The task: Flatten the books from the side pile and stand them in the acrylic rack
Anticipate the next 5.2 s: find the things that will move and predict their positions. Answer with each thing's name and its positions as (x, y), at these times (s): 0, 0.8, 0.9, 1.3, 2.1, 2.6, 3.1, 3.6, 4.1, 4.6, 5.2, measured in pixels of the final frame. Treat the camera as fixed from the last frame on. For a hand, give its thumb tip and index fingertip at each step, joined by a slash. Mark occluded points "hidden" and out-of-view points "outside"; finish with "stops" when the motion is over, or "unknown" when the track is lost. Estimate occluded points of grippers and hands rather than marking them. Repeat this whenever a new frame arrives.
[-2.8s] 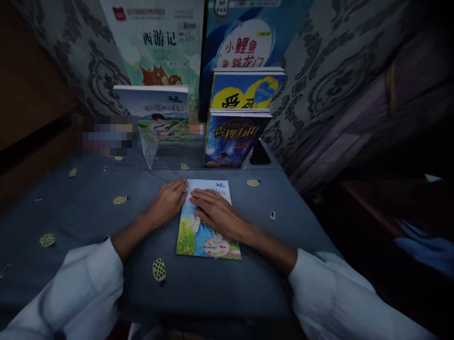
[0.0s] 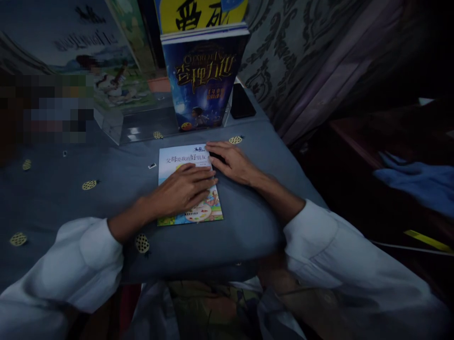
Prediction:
paperback with girl in straw hat on cover: (189, 183) (186, 183) (186, 183) (184, 188) (182, 190) (185, 184) (184, 182) (190, 184) (191, 184) (189, 185) (187, 182)
left hand: (210, 191)/(219, 184) (211, 219)/(223, 209) (209, 225)/(223, 213) (191, 244)/(196, 222) (170, 248)/(176, 225) (175, 237)/(180, 216) (171, 188)/(175, 172) (164, 163)/(174, 152) (165, 164)/(173, 152) (152, 164)/(146, 150) (91, 163)/(81, 159)
right hand: (208, 158)/(200, 150) (206, 177)/(198, 162) (211, 188)/(200, 173) (217, 201)/(204, 185) (201, 248)/(192, 223) (209, 237)/(195, 222) (193, 216)/(185, 213) (172, 177)/(166, 161) (194, 163)/(192, 149) (195, 159)/(189, 148) (194, 159)/(186, 147)

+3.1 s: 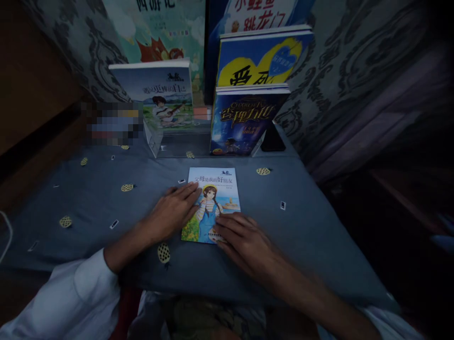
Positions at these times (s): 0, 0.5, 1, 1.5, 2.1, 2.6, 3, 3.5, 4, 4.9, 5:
paperback with girl in straw hat on cover: (211, 203) (214, 205) (215, 205) (213, 206) (211, 202) (212, 203) (212, 204) (199, 203) (192, 205) stops
left hand: (197, 205)/(202, 191) (193, 180)/(203, 172) (194, 181)/(203, 172) (182, 179)/(178, 165) (133, 169)/(125, 163) (200, 193)/(205, 181) (229, 186)/(235, 177) (234, 204)/(231, 199) (194, 177)/(198, 170) (194, 230)/(216, 227) (189, 240)/(213, 237)
right hand: (217, 238)/(209, 233) (200, 195)/(196, 179) (222, 186)/(220, 172) (223, 183)/(218, 171) (222, 182)/(215, 170) (231, 177)/(222, 168) (239, 174)/(226, 167) (233, 177)/(222, 171) (231, 177)/(222, 175) (228, 182)/(222, 179) (227, 183)/(222, 180)

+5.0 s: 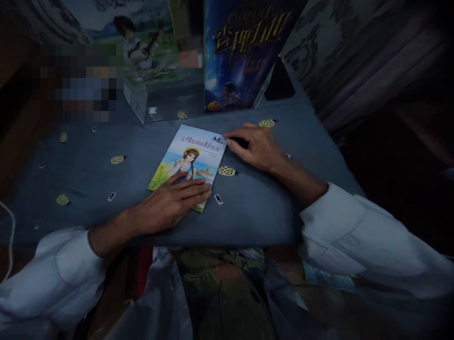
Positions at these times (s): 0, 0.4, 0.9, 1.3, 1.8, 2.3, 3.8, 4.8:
paperback with girl in straw hat on cover: (189, 165) (190, 165) (192, 160) (191, 160) (189, 160) (189, 163) (163, 166) (181, 179)
left hand: (190, 203)/(213, 197) (194, 206)/(207, 193) (208, 196)/(214, 186) (206, 196)/(213, 189) (205, 200)/(212, 188) (175, 193)/(181, 180) (200, 157)/(198, 152) (181, 157)/(164, 154)
right hand: (225, 141)/(219, 139) (218, 150)/(214, 152) (215, 168)/(209, 170) (215, 185)/(210, 178) (213, 198)/(204, 179) (213, 198)/(202, 176) (214, 145)/(207, 152) (210, 150)/(203, 141)

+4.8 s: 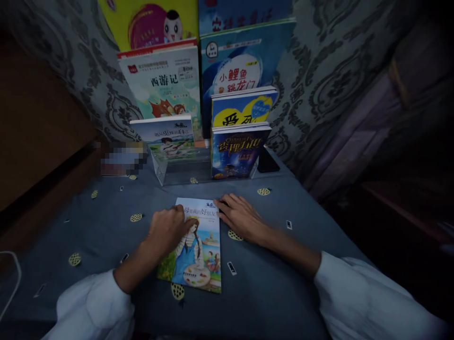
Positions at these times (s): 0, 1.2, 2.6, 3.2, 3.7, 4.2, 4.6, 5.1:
paperback with girl in straw hat on cover: (192, 241) (192, 242) (191, 203) (160, 123) (170, 135) (175, 143) stops
left hand: (194, 219)/(178, 214) (185, 217)/(181, 201) (185, 212)/(168, 182) (145, 121)/(122, 117) (155, 131)/(143, 128) (155, 138)/(147, 130) (151, 138)/(150, 138) (147, 137)/(152, 139)
right hand: (218, 213)/(212, 205) (204, 268)/(206, 229) (203, 204)/(202, 197) (176, 116)/(173, 110) (184, 127)/(181, 125) (193, 139)/(194, 137) (192, 143)/(192, 142) (194, 145)/(192, 143)

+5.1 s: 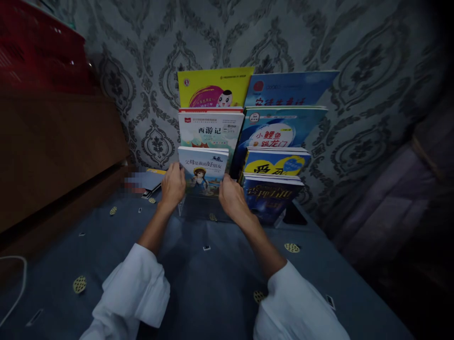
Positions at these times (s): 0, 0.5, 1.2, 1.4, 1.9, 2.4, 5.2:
left hand: (181, 169)/(184, 170) (182, 170)/(185, 171) (183, 168)/(185, 170) (183, 168)/(185, 170) (182, 170)/(184, 171) (182, 173)/(184, 172) (139, 196)/(138, 193)
right hand: (223, 184)/(220, 181) (224, 184)/(221, 181) (223, 185)/(219, 177) (224, 186)/(219, 177) (225, 185)/(219, 179) (226, 183)/(219, 179) outside

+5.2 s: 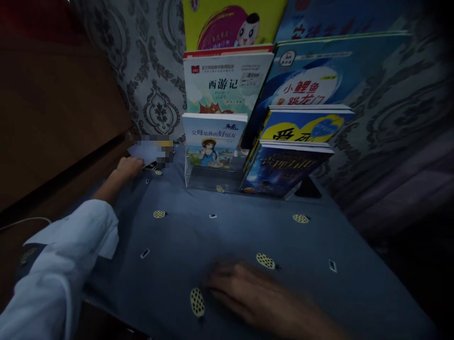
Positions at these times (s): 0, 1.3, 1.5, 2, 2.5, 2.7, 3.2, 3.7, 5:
plain grey-blue notebook: (145, 153) (143, 194) (146, 194) (152, 208) (213, 266) (235, 278) (233, 275) (238, 277) (248, 244)
left hand: (146, 169)/(145, 165) (145, 204)/(143, 199) (139, 182)/(134, 178) (147, 194)/(146, 185) (208, 238)/(209, 218) (235, 242)/(237, 221) (173, 203)/(166, 191) outside/(227, 272) (225, 217)/(227, 214)
right hand: (213, 289)/(200, 290) (211, 260)/(203, 266) (211, 258)/(204, 263) (215, 250)/(209, 257) (232, 233)/(222, 234) (239, 230)/(229, 225) (245, 236)/(236, 225) (249, 234)/(237, 223) (236, 228)/(235, 211)

